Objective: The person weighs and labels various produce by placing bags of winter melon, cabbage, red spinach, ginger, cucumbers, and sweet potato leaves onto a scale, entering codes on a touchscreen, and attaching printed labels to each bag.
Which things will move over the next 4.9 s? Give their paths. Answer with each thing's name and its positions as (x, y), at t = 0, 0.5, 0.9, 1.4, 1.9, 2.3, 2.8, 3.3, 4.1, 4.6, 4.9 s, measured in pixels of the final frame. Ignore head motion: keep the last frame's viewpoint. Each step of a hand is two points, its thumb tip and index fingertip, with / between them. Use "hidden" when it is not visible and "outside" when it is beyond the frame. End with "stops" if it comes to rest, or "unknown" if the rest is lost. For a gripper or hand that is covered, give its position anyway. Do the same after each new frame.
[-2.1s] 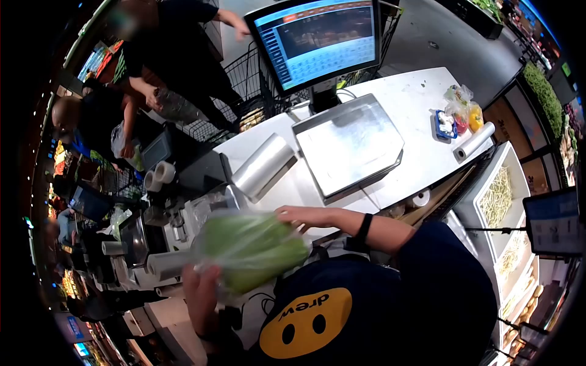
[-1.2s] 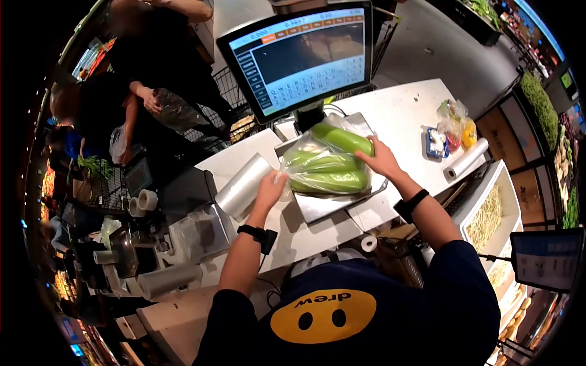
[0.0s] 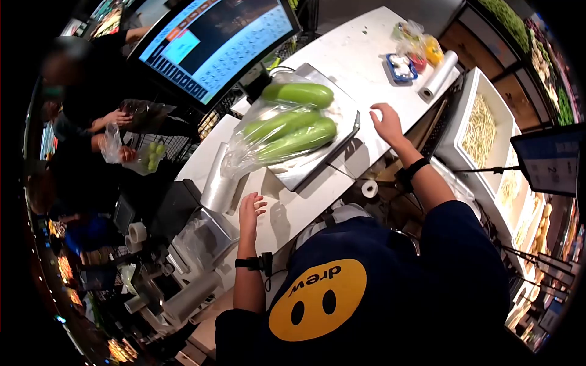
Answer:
clear bag of long green gourds: (288, 124) (288, 124) (288, 124) (288, 124) (286, 125) (290, 126) (279, 150) (285, 142) (276, 188) (215, 219) (230, 240)
small white price label: hidden hidden (361, 124) (297, 119) hidden hidden hidden hidden hidden hidden hidden
left hand: (251, 194)/(257, 193) (254, 192)/(260, 192) (255, 199)/(260, 199) (244, 163)/(239, 168) (246, 167)/(244, 166) (226, 161)/(224, 161) (245, 172)/(223, 157) (255, 153)/(220, 139) (208, 146)/(220, 157) (179, 236)/(175, 226) (180, 256)/(174, 249)
right hand: (371, 113)/(372, 108) (364, 128)/(365, 115) (362, 127)/(363, 123) (299, 116)/(307, 112) (262, 141)/(240, 107) (251, 162)/(253, 144) (233, 149)/(231, 145) (246, 120)/(230, 123) (238, 148)/(227, 152) (207, 228)/(184, 212) (192, 245)/(184, 240)

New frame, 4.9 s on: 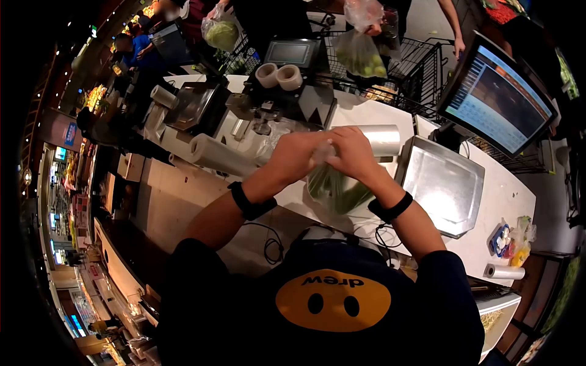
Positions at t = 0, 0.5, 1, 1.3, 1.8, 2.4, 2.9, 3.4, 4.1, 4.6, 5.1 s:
clear bag of long green gourds: (337, 186) (277, 153) (257, 156) (256, 154) (258, 144) (271, 142) (316, 156) (353, 180) (368, 192) (385, 212) (385, 212)
clear bag of small round green fruit: (361, 55) (361, 55) (361, 55) (361, 55) (361, 55) (362, 82) (421, 155) (447, 194) (451, 200) stops
left hand: (323, 150)/(329, 141) (266, 114)/(263, 117) (263, 111)/(259, 115) (263, 111)/(259, 116) (264, 114)/(258, 116) (294, 152)/(295, 143) (374, 160)/(368, 160) (389, 163)/(386, 165) (383, 191)/(381, 185) (375, 189)/(372, 187) (425, 171)/(417, 167)
right hand: (328, 154)/(327, 142) (273, 139)/(282, 129) (270, 139)/(279, 128) (270, 139)/(280, 128) (353, 66)/(377, 64) (365, 59)/(369, 61) (452, 132)/(444, 134) (460, 198)/(462, 185) (493, 168)/(497, 156) (489, 118)/(495, 95) (502, 239)/(506, 235)

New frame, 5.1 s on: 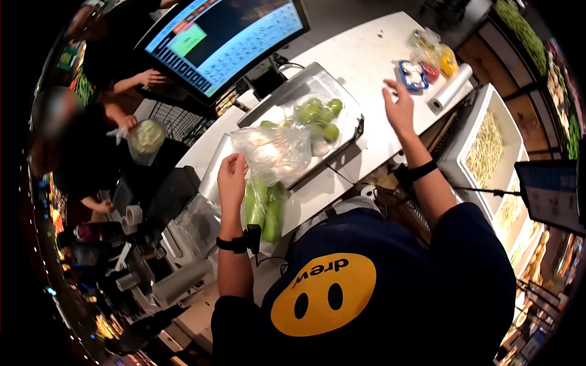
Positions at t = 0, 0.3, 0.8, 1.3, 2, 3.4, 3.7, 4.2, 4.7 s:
clear bag of small round green fruit: (311, 124) (311, 124) (311, 124) (302, 130) (307, 132) (237, 229) (226, 246) (186, 249) (179, 246)
small white price label: hidden hidden (373, 128) (324, 115) hidden hidden hidden hidden hidden
left hand: (241, 155)/(241, 156) (260, 147)/(259, 148) (261, 173)/(266, 185) (278, 182)/(278, 190) (241, 149)/(245, 148) (181, 212)/(181, 200) (147, 254)/(149, 251) stops
right hand: (385, 89)/(385, 81) (375, 132)/(376, 124) (376, 126)/(379, 126) (327, 115)/(332, 103) (284, 141)/(265, 119) (199, 220)/(196, 219) (175, 239)/(171, 233) (183, 243)/(185, 235) (190, 186)/(192, 182)

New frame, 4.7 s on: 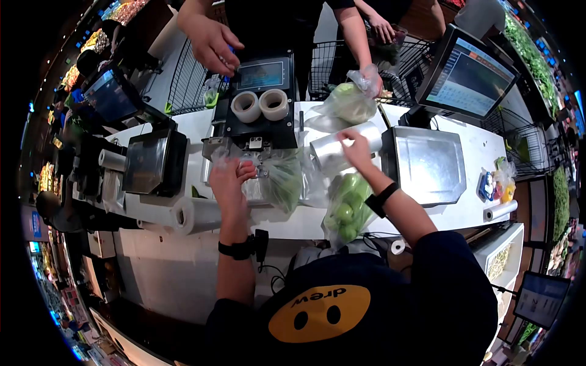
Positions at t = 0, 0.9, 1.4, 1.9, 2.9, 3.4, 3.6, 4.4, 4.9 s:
clear bag of small round green fruit: (280, 181) (335, 176) (359, 113) outside hidden hidden hidden hidden hidden
clear bag with pale green cabbage: (351, 103) (353, 99) (377, 112) (439, 144) (438, 157) stops
left hand: (235, 158)/(236, 158) (289, 128)/(282, 125) (340, 33)/outside (418, 177)/(416, 180) (401, 155)/(411, 161) (382, 177)/(389, 183) (389, 186)/(394, 190) (409, 183)/(405, 190) (412, 190)/(410, 197)
right hand: (337, 138)/(339, 136) (369, 97)/(369, 97) (397, 96)/(393, 93) (462, 127)/(459, 128) (426, 191)/(429, 172) (471, 113)/(476, 94) (462, 98)/(469, 77) (465, 206)/(465, 204) (456, 202)/(460, 197)

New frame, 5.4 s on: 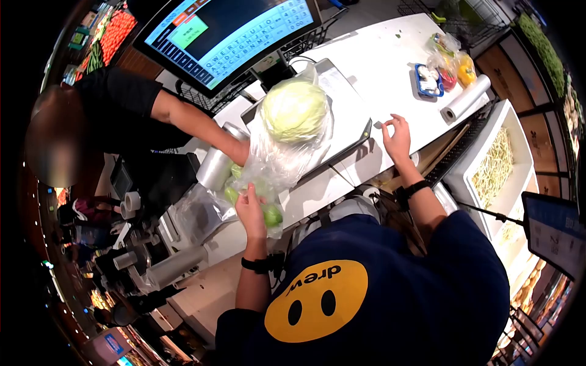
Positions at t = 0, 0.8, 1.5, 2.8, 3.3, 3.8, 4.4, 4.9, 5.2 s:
clear bag with pale green cabbage: (294, 112) (290, 116) (289, 112) (285, 132) (262, 148) (221, 197) (183, 237) (171, 242) (168, 239)
small white price label: (378, 124) (306, 96) hidden hidden hidden hidden hidden hidden hidden
left hand: (250, 184)/(258, 191) (237, 194)/(243, 200) (263, 191)/(261, 186) (251, 153)/(213, 131) (214, 124)/(223, 131) (184, 150)/(190, 157) (154, 222)/(155, 222) (147, 231)/(150, 233) (146, 233)/(148, 232)
right hand: (383, 126)/(387, 125) (305, 97)/(308, 76) (272, 146)/(268, 151) (222, 94)/(233, 92) (245, 118)/(234, 101) (254, 217)/(252, 206) (175, 226)/(171, 218) (174, 241)/(176, 225) (175, 237)/(176, 222)

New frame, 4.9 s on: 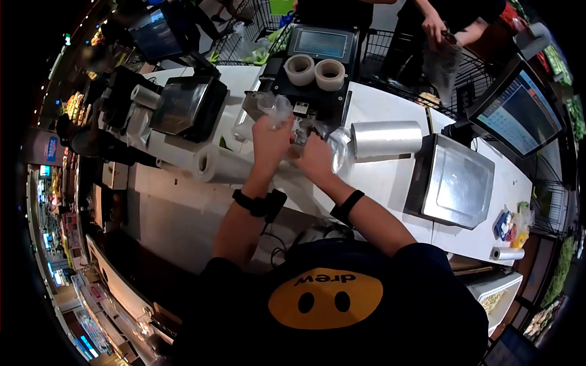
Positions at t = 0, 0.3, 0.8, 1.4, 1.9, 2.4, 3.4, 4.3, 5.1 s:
clear bag with pale green cabbage: (300, 157) (305, 151) (332, 159) (392, 177) (447, 161) (510, 2) hidden hidden hidden
clear bag of red spinach: (442, 69) (442, 69) (442, 69) (455, 167) (450, 165) (450, 165) (450, 165) (462, 178) (461, 183)
left hand: (293, 117)/(290, 122) (293, 118)/(292, 120) (297, 126)/(296, 122) (361, 120)/(354, 125) (418, 90)/(414, 94) (480, 110)/(478, 83) (434, 161)/(430, 159) (466, 153)/(461, 152) (445, 174)/(444, 174)
right hand: (287, 153)/(307, 142) (292, 151)/(312, 141) (378, 178)/(388, 156) (505, 178)/(507, 176) (514, 131)/(530, 116) (517, 128)/(536, 117) (495, 233)/(494, 232) (517, 218)/(512, 222) (507, 225)/(501, 228)

